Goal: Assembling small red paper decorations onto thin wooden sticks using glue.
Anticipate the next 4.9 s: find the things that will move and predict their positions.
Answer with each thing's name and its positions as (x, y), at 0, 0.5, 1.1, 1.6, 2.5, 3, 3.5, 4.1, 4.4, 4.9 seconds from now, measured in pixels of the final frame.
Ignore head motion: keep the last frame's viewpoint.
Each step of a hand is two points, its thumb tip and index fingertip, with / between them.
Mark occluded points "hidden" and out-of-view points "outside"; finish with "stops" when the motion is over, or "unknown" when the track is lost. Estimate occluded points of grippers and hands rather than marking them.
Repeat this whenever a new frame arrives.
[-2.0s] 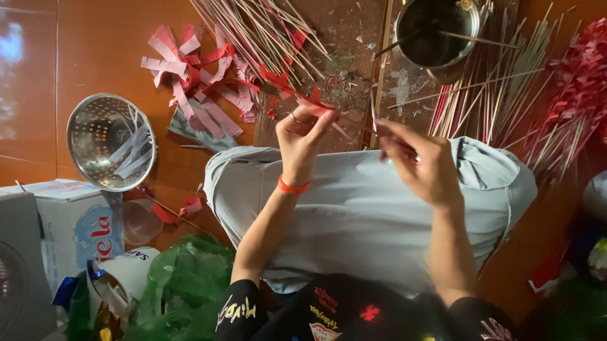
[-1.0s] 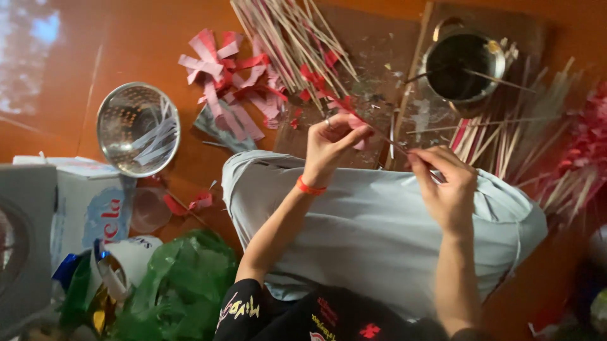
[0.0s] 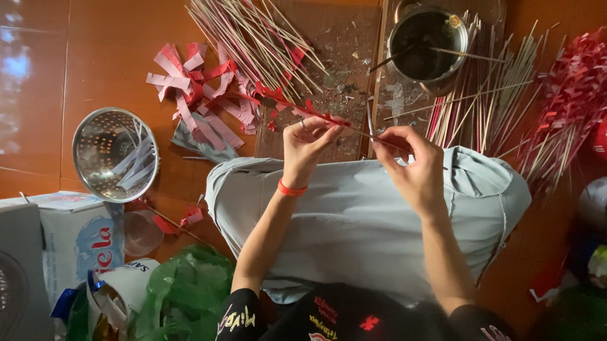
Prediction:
wooden stick wrapped in red paper fringe: (332, 120) (331, 121) (337, 126) (332, 120) (316, 111) (313, 106) (316, 108) (318, 104) (320, 105) (360, 59)
left hand: (336, 129)/(335, 124) (340, 132)/(340, 128) (340, 130)/(343, 127) (338, 125)/(343, 122) (321, 117)/(323, 112) (319, 113)/(323, 112) (319, 112)/(324, 110) (314, 109)/(319, 107) (308, 108)/(311, 93) (308, 108)/(325, 98)
right hand: (375, 144)/(382, 136) (380, 143)/(379, 136) (384, 141)/(387, 133) (387, 138)/(388, 122) (416, 51)/(422, 88) (435, 45)/(425, 57) (342, 138)/(334, 114) (362, 119)/(355, 105) (356, 123)/(357, 102) (394, 93)/(399, 88)

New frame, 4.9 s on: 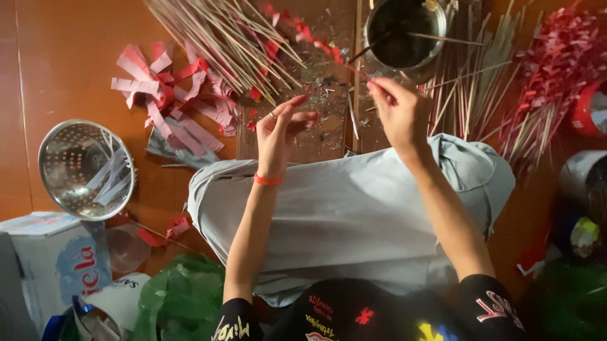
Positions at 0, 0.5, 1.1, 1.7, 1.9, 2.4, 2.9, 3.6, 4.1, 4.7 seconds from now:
wooden stick wrapped in red paper fringe: (334, 54) (570, 78) hidden hidden hidden hidden hidden hidden hidden hidden
thin wooden stick: hidden hidden hidden hidden hidden (492, 41) (422, 102) (407, 121) (397, 104) (393, 109)
left hand: (286, 107)/(302, 95) (321, 134)/(324, 133) (318, 145)/(311, 145) (327, 143)/(323, 138) (325, 140)/(325, 127) (316, 144)/(316, 141) (316, 144)/(314, 142) (307, 135)/(304, 128) (222, 100)/(220, 88) (226, 108)/(223, 111)
right hand: (371, 85)/(375, 80) (559, 81)/(551, 81) (446, 107)/(448, 85) (445, 98)/(449, 98) (490, 72)/(491, 64) (514, 60)/(493, 56) (419, 101)/(410, 106) (403, 133)/(396, 130) (383, 135)/(379, 130) (381, 139)/(376, 133)

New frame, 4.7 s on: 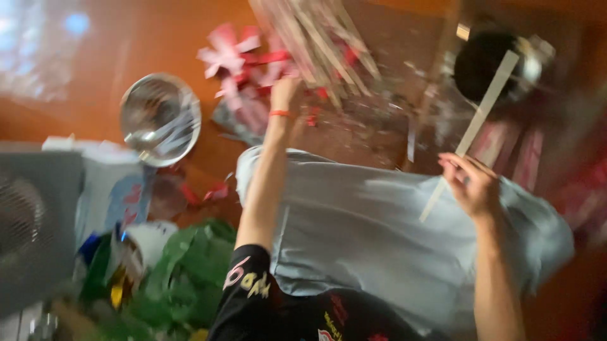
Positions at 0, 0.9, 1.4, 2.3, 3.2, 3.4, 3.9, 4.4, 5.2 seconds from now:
thin wooden stick: (471, 135) (422, 123) (432, 120) (442, 107) (306, 72) (309, 61) (338, 61) (344, 68) (422, 50)
red fringed paper strip: hidden (385, 126) (400, 131) (408, 118) (195, 76) (194, 74) (221, 68) (295, 82) (385, 120)
red fringed paper strip: hidden hidden hidden hidden (299, 90) (298, 80) (320, 103) (327, 89) (327, 89)
left hand: (299, 91)/(295, 93) (388, 135)/(380, 117) (392, 142)/(388, 128) (393, 127)/(397, 116) (187, 82)/(192, 77) (190, 81)/(194, 76) (214, 68)/(215, 66) (292, 72)/(295, 68) (368, 120)/(389, 109)
right hand: (448, 162)/(444, 155) (397, 135)/(403, 122) (407, 135)/(412, 120) (405, 127)/(416, 109) (299, 96)/(295, 86) (300, 82)/(298, 74) (334, 87)/(337, 64) (326, 107)/(332, 85) (380, 125)/(396, 117)

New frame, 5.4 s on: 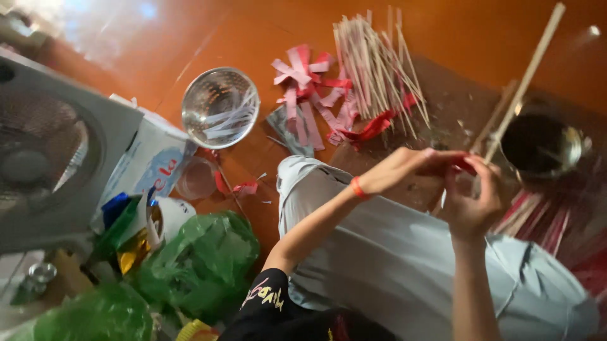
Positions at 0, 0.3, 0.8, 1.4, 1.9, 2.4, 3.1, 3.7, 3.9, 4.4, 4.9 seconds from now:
thin wooden stick: (517, 99) (514, 122) (507, 142) (487, 146) (455, 173) (445, 178) (482, 143) (526, 207) (520, 207) (520, 205) (548, 212)
red fringed paper strip: (460, 163) (472, 151) (471, 163) (457, 167) (448, 168) (431, 145) (438, 155) (474, 172) (458, 176) (471, 163) (463, 171)
left hand: (432, 150)/(462, 154) (436, 133)/(473, 147) (428, 126)/(467, 138) (445, 164)/(449, 159) (418, 136)/(418, 135) (418, 143)/(417, 141) (418, 141)/(422, 137) (444, 154)/(455, 147) (432, 153)/(442, 145) (445, 160)/(452, 156) (451, 172)/(446, 163)
right hand: (451, 166)/(468, 161) (458, 158)/(481, 150) (472, 166)/(483, 161) (455, 170)/(461, 164) (463, 194)/(445, 195) (442, 204)/(433, 188) (478, 139)/(470, 124) (483, 181)/(490, 162) (478, 181)/(484, 164) (480, 186)/(488, 169) (483, 187)/(492, 176)

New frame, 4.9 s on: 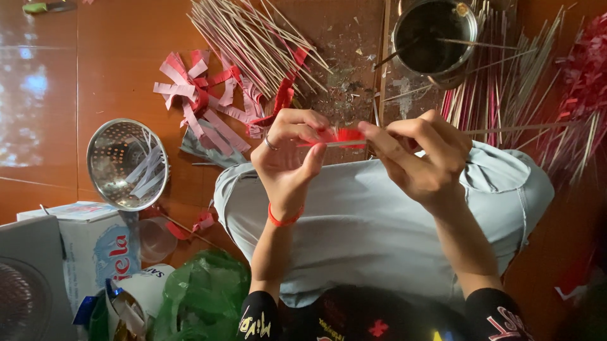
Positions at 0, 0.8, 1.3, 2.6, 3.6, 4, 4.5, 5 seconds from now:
thin wooden stick: (427, 134) (406, 136) (404, 143) (384, 159) (382, 142) (380, 147) (380, 147) (373, 152)
red fringed paper strip: (337, 136) (334, 137) (332, 129) (326, 137) (316, 112) (317, 115) (317, 115) (313, 122)
left hand: (325, 144)/(316, 138) (321, 139)/(316, 136) (323, 136)/(320, 130) (307, 126)/(295, 107) (319, 129)/(315, 114) (332, 129)/(328, 124) (322, 129)/(317, 120) (326, 135)/(321, 125)
right hand: (367, 137)/(362, 128) (370, 138)/(369, 127) (366, 142)/(367, 129) (372, 155)/(359, 151) (384, 142)/(376, 144) (370, 148)/(368, 140) (374, 147)/(371, 141) (373, 154)/(365, 152)

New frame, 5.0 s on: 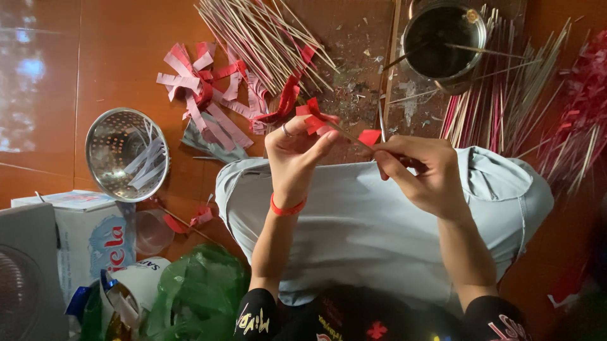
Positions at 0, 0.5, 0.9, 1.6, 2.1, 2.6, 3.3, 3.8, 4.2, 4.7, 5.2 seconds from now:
thin wooden stick: (379, 152) (381, 148) (384, 145) (386, 156) (386, 155) (390, 155) (395, 152) (393, 148) (391, 148) (389, 146) (393, 143)
red fringed paper strip: (321, 121) (327, 125) (326, 124) (312, 138) (314, 134) (318, 133) (321, 123) (326, 123) (330, 126) (332, 123) (338, 120)
left hand: (333, 134)/(328, 125) (336, 136)/(332, 124) (335, 138)/(334, 128) (323, 136)/(322, 135) (322, 135)/(322, 138) (322, 134)/(324, 130) (329, 133)/(331, 135) (335, 136)/(334, 128) (349, 141)/(350, 137) (358, 140)/(357, 133) (343, 141)/(348, 141)
right hand: (379, 155)/(371, 153) (376, 151)/(371, 139) (376, 148)/(375, 136) (370, 151)/(372, 140) (375, 152)/(377, 139) (378, 151)/(379, 141) (379, 146)/(387, 138) (376, 144)/(388, 138) (376, 145)/(386, 138) (381, 144)/(391, 133) (386, 140)/(393, 130)

